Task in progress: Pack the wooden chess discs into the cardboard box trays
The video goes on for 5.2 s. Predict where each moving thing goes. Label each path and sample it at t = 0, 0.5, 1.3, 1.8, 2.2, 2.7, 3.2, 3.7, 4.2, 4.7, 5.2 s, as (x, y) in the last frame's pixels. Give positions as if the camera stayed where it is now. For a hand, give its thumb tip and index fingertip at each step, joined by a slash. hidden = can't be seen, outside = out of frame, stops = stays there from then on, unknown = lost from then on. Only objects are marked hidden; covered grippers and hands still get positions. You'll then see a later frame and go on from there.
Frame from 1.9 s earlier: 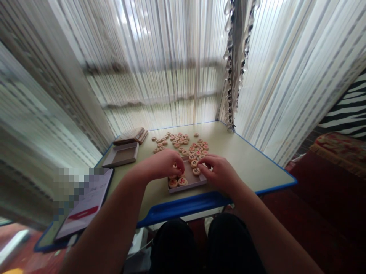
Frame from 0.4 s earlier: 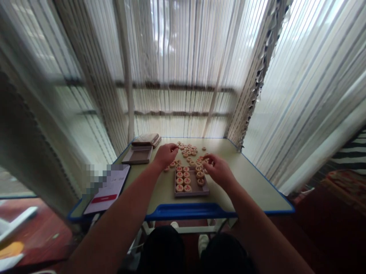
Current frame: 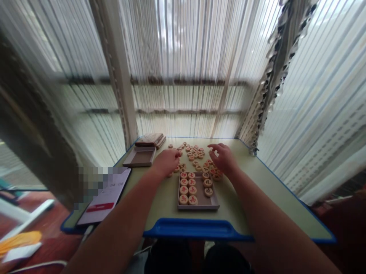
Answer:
round wooden chess disc: hidden hidden (186, 163) (195, 156) (197, 153) (198, 155) (197, 156) (199, 159) (211, 194) stops
left hand: (179, 158)/(181, 158) (181, 164)/(187, 164) (186, 165)/(185, 163) (196, 158)/(195, 154) (197, 157)/(197, 150) (198, 158)/(197, 154) (198, 160)/(197, 156) (197, 162)/(197, 158) (204, 181)/(205, 178) (207, 193)/(206, 190) (208, 193)/(207, 192)
right hand: (210, 152)/(207, 147) (206, 156)/(202, 154) (207, 157)/(201, 156) (198, 162)/(196, 156) (199, 159)/(198, 153) (199, 159)/(198, 154) (199, 160)/(198, 155) (199, 161)/(200, 158) (213, 192)/(213, 186) (212, 196)/(210, 191) (212, 195)/(211, 190)

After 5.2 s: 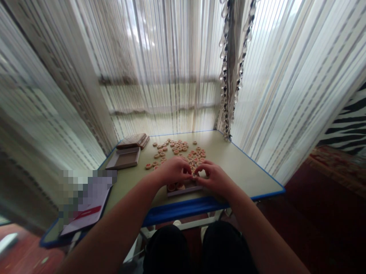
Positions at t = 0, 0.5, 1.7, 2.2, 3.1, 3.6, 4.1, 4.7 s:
round wooden chess disc: hidden hidden (201, 163) (203, 164) (197, 164) (196, 168) (192, 178) (193, 185)
left hand: (193, 177)/(193, 177) (192, 176)/(192, 175) (190, 162)/(186, 167) (188, 161)/(180, 168) (195, 169)/(197, 162) (194, 170)/(196, 164) (188, 182)/(188, 170) (191, 194)/(195, 190)
right hand: (197, 178)/(196, 175) (197, 178)/(196, 175) (202, 162)/(200, 162) (203, 160)/(202, 160) (199, 168)/(200, 160) (198, 172)/(195, 163) (196, 182)/(193, 174) (193, 189)/(192, 184)

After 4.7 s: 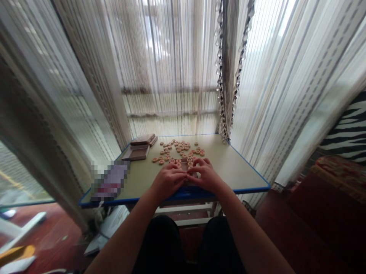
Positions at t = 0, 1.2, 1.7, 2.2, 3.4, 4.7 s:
left hand: (185, 180)/(189, 178) (186, 179)/(189, 178) (186, 178)/(189, 177) (187, 179)/(188, 179) (189, 179)/(192, 178) (168, 156)/(171, 156)
right hand: (188, 177)/(187, 174) (190, 176)/(187, 175) (189, 176)/(187, 174) (190, 176)/(188, 176) (194, 172)/(193, 175) (199, 170)/(196, 166)

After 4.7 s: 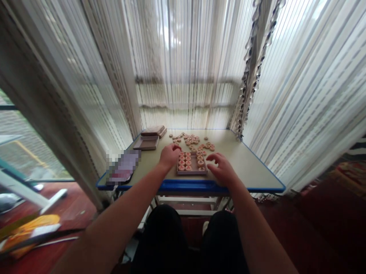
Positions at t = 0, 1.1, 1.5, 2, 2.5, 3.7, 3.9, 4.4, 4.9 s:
round wooden chess disc: hidden (204, 149) (204, 149) (205, 148) (200, 143) (198, 143) (200, 143) (198, 139) (199, 139)
left hand: (178, 148)/(181, 148) (190, 140)/(191, 140) (189, 140)/(191, 141) (190, 141)/(191, 141) (199, 146)/(201, 141) (199, 146)/(198, 144) (199, 146)/(199, 146) (198, 142)/(198, 144) (197, 143)/(199, 137)
right hand: (210, 164)/(207, 160) (205, 148)/(202, 149) (204, 149)/(205, 150) (203, 151)/(207, 151) (201, 141)/(202, 145) (202, 146)/(198, 144) (202, 147)/(197, 142) (201, 141)/(198, 138) (201, 138)/(200, 141)

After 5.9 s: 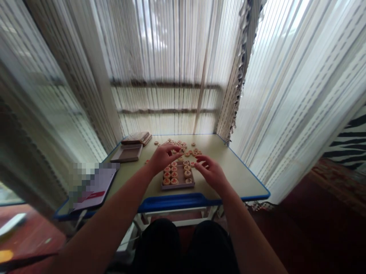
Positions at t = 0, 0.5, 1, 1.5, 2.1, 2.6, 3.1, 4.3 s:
round wooden chess disc: (193, 164) (188, 180) stops
left hand: (181, 154)/(181, 150) (187, 185)/(188, 178) (188, 184)/(189, 178) (188, 184)/(189, 181) (180, 177)/(181, 169) (155, 143)/(157, 141) (164, 147)/(164, 148) (159, 145)/(162, 144)
right hand: (196, 165)/(194, 159) (193, 184)/(190, 177) (193, 182)/(190, 176) (193, 181)/(191, 178) (194, 180)/(191, 177) (186, 152)/(182, 149) (184, 150)/(181, 149) (195, 147)/(193, 144)

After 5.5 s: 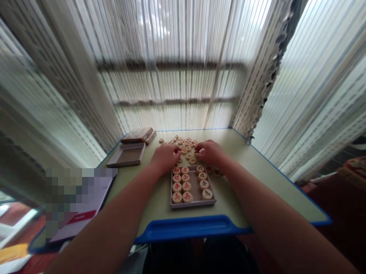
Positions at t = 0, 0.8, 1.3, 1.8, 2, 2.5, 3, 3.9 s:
round wooden chess disc: (198, 155) (191, 163) (191, 167) (192, 171) stops
round wooden chess disc: hidden hidden hidden hidden hidden hidden (178, 159) (189, 151)
left hand: (181, 152)/(181, 152) (177, 153)/(178, 153) (179, 153)/(179, 155) (179, 153)/(179, 154) (179, 153)/(179, 154) (179, 153)/(180, 153) (181, 158)/(180, 158) (191, 158)/(188, 153)
right hand: (197, 154)/(195, 151) (193, 169)/(185, 160) (194, 171)/(184, 155) (194, 172)/(192, 172) (195, 171)/(191, 172) (193, 173)/(192, 172) (193, 173)/(191, 171) (190, 153)/(188, 149)

